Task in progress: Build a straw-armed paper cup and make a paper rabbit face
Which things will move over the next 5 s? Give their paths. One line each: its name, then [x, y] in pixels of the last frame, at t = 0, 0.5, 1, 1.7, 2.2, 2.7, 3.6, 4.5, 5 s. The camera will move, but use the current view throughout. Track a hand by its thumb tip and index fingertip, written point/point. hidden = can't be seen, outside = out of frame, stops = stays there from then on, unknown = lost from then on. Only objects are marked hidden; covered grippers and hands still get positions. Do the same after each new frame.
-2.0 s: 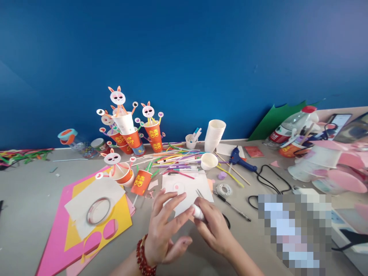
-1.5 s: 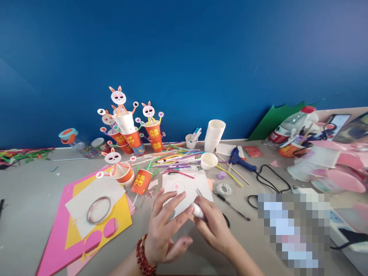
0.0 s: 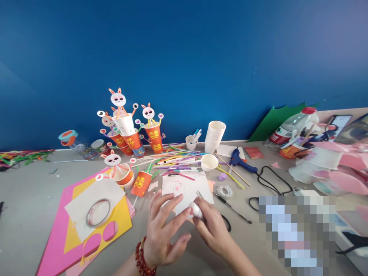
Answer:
glue stick: [197, 211] [197, 210] [196, 210] [196, 209] [196, 208] [195, 208] [217, 197] [210, 183] [210, 183]
small pink paper circle: [190, 209] [190, 209] [190, 206] [190, 206] [189, 205] [188, 204] [180, 208] [188, 216] [187, 217]
left hand: [183, 229]/[191, 210] [183, 218]/[191, 211] [187, 216]/[192, 207] [186, 215]/[192, 209] [185, 210]/[191, 207] [184, 208]/[191, 208] [178, 205]/[177, 210] [187, 213]/[186, 218] [186, 213]/[186, 218]
right hand: [197, 217]/[192, 214] [196, 216]/[194, 216] [197, 217]/[195, 217] [197, 216]/[193, 216] [197, 214]/[195, 215] [197, 215]/[195, 215] [212, 196]/[212, 190] [198, 219]/[190, 220] [196, 221]/[188, 222]

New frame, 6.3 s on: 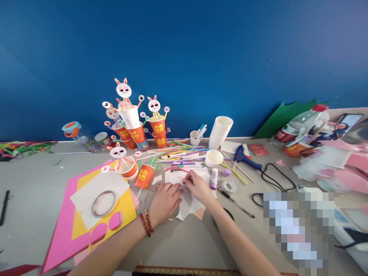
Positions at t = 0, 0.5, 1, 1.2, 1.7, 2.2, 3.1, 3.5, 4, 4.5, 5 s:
left hand: [181, 198]/[184, 192] [181, 202]/[184, 192] [182, 205]/[184, 193] [182, 205]/[184, 193] [182, 205]/[184, 193] [182, 205]/[184, 193] [181, 205]/[184, 193] [181, 204]/[184, 194] [181, 204]/[185, 193] [179, 199]/[183, 192] [180, 198]/[183, 198]
right hand: [187, 178]/[188, 179] [189, 184]/[189, 185] [190, 183]/[189, 185] [190, 183]/[189, 185] [190, 183]/[189, 185] [189, 183]/[188, 185] [192, 189]/[183, 185] [192, 193]/[183, 185] [189, 195]/[182, 185] [205, 187]/[202, 183] [214, 179]/[217, 179]

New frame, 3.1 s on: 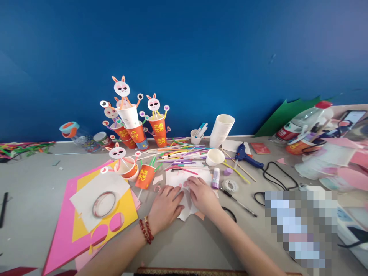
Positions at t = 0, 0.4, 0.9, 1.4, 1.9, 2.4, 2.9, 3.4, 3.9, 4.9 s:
glue stick: [216, 179] [216, 179] [216, 179] [216, 179] [215, 175] [195, 200] [189, 209] [191, 210] [189, 211] [235, 164]
purple glue stick cap: [228, 172] [228, 172] [228, 172] [228, 172] [228, 172] [228, 172] [232, 169] [204, 201] [204, 204] [241, 161]
left hand: [182, 205]/[185, 193] [182, 205]/[185, 194] [181, 204]/[185, 193] [180, 199]/[184, 193] [180, 199]/[184, 199] [199, 203]/[204, 204] [195, 213]/[194, 212] [196, 218]/[197, 215] [193, 218]/[193, 220] [190, 222]/[192, 200]
right hand: [192, 189]/[184, 184] [192, 193]/[183, 185] [189, 195]/[182, 185] [206, 186]/[203, 183] [214, 178]/[218, 178] [198, 214]/[203, 218] [227, 171]/[228, 170] [206, 194]/[198, 195] [202, 205]/[197, 202] [234, 166]/[235, 157]

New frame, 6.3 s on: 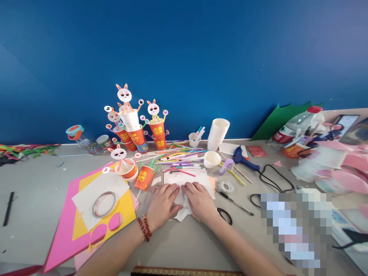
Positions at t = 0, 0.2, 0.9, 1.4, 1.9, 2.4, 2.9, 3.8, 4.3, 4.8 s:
black gel pen: [236, 203] [236, 203] [234, 204] [209, 203] [214, 200] [193, 186] stops
black-handled scissors: [215, 208] [215, 208] [215, 208] [215, 208] [222, 212] [223, 205] stops
left hand: [180, 205]/[181, 189] [179, 202]/[181, 189] [179, 206]/[182, 195] [177, 209]/[183, 202] [182, 220]/[186, 209] [189, 231]/[188, 209] stops
right hand: [187, 196]/[181, 187] [187, 195]/[181, 187] [232, 203]/[232, 205] [210, 195]/[202, 192] [204, 190]/[205, 195] [185, 189]/[185, 191] stops

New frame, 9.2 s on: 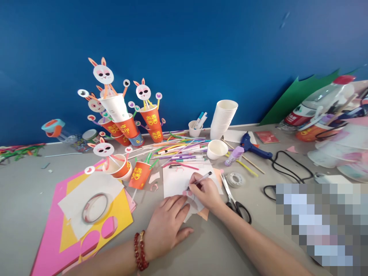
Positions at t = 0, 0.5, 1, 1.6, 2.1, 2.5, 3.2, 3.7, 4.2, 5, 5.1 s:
black gel pen: [199, 182] [203, 180] [206, 182] [206, 185] stops
right hand: [192, 186]/[192, 189] [194, 184]/[195, 187] [194, 184]/[195, 184] [196, 187]/[197, 190] [195, 187]/[197, 191] [196, 186]/[197, 189] [196, 188]/[197, 190] [197, 187]/[198, 190] [198, 186]/[200, 190] [196, 188]/[197, 191] [196, 188]/[197, 191]

